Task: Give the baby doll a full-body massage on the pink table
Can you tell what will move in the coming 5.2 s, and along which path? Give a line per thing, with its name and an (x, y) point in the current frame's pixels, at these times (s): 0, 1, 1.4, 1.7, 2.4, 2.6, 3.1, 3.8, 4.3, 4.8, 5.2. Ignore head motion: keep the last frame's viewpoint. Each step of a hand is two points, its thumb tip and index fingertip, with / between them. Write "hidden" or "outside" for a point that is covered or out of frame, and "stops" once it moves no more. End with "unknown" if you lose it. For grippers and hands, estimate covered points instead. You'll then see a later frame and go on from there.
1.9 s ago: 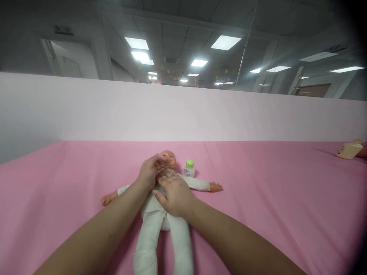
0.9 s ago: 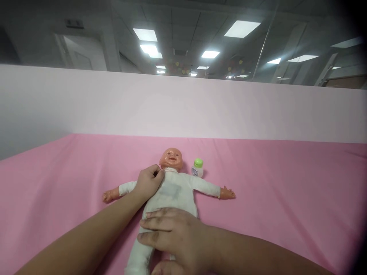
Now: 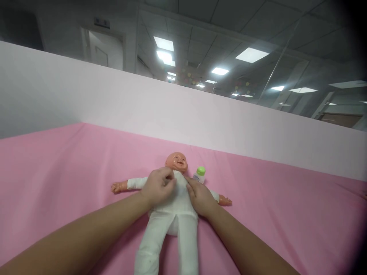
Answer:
left hand: (176, 181)/(174, 186) (169, 177)/(168, 180) (169, 177)/(169, 179) (170, 177)/(171, 178) (200, 241)/(209, 234) (199, 237)/(205, 215) (179, 187)/(183, 177) (168, 174)/(165, 183) (169, 175)/(169, 182) (199, 238)/(206, 218) (174, 180)/(175, 176)
right hand: (188, 184)/(182, 175) (188, 189)/(181, 178) outside/(148, 235) (175, 204)/(170, 185) (200, 172)/(188, 174) (199, 174)/(188, 174) (191, 177)/(183, 176) (166, 243)/(156, 213) (182, 192)/(181, 174) (202, 173)/(187, 175) (196, 178)/(189, 169)

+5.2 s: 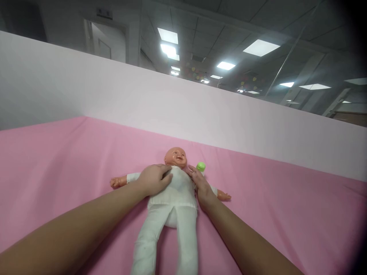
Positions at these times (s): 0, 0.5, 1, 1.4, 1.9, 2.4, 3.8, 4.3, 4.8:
left hand: (173, 175)/(174, 171) (168, 169)/(166, 175) (168, 171)/(165, 177) (154, 179)/(150, 177) (134, 170)/(126, 171) (135, 169)/(134, 158) (133, 160)/(134, 162) stops
right hand: (194, 173)/(188, 164) (155, 257)/(144, 216) (176, 193)/(176, 173) (194, 195)/(193, 181) (216, 194)/(218, 183) (217, 186)/(216, 181) (221, 180)/(221, 182) (219, 185)/(218, 182) (220, 180)/(220, 186)

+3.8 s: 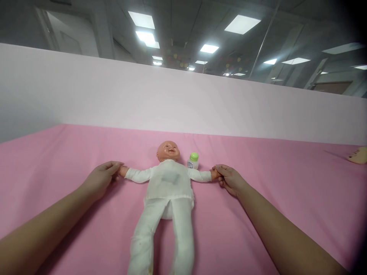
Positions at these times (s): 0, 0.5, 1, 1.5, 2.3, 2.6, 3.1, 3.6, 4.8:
left hand: (122, 164)/(124, 165) (124, 168)/(125, 164) (123, 166)/(125, 166) (124, 169)/(125, 163) (121, 163)/(123, 166) (122, 168)/(124, 163) (125, 169)/(127, 168) stops
right hand: (214, 167)/(214, 169) (213, 173)/(212, 170) (213, 168)/(214, 173) (213, 172)/(211, 169) (213, 166)/(213, 175) (213, 171)/(210, 168) (209, 172)/(215, 177) (213, 170)/(210, 170) (212, 180)/(207, 172)

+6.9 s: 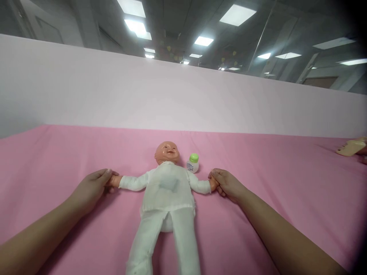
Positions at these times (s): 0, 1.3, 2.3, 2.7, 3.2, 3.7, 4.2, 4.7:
right hand: (211, 170)/(210, 179) (197, 192)/(190, 182) (205, 170)/(211, 160) (199, 179)/(204, 160) (192, 190)/(186, 178) (207, 167)/(210, 164) (190, 201)/(178, 198) (211, 164)/(211, 157)

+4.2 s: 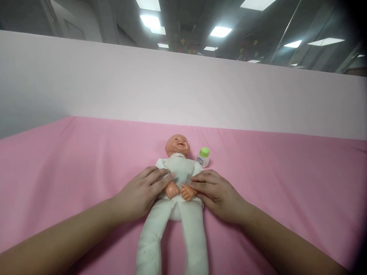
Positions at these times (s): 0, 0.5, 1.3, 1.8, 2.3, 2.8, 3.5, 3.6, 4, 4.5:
left hand: (162, 193)/(176, 177) (145, 161)/(144, 159) (157, 187)/(172, 180) (144, 163)/(143, 159) (141, 161)/(139, 159) (152, 184)/(165, 176) (136, 160)/(133, 160) (137, 160)/(134, 158) (154, 183)/(160, 171) (153, 177)/(155, 162)
right hand: (199, 192)/(187, 188) (223, 158)/(223, 152) (202, 193)/(189, 189) (219, 162)/(224, 152) (219, 163)/(225, 155) (201, 192)/(187, 187) (219, 164)/(221, 163) (217, 163)/(221, 162) (205, 186)/(197, 175) (204, 183)/(198, 169)

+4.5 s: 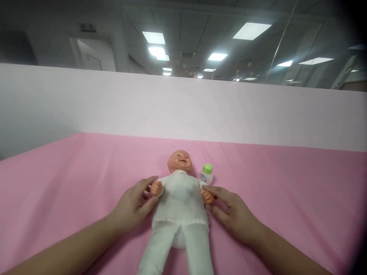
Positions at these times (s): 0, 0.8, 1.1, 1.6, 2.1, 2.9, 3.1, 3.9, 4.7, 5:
left hand: (156, 195)/(159, 178) (155, 189)/(158, 178) (162, 207)/(175, 198) (139, 176)/(133, 166) (150, 200)/(158, 186) (157, 214)/(165, 191) unknown
right hand: (210, 202)/(202, 187) (212, 197)/(208, 183) (206, 212)/(192, 207) (224, 178)/(227, 170) (223, 179)/(232, 171) (212, 189)/(214, 174) (208, 197)/(199, 187) (226, 177)/(231, 174) (205, 207)/(196, 198) (224, 178)/(228, 167)

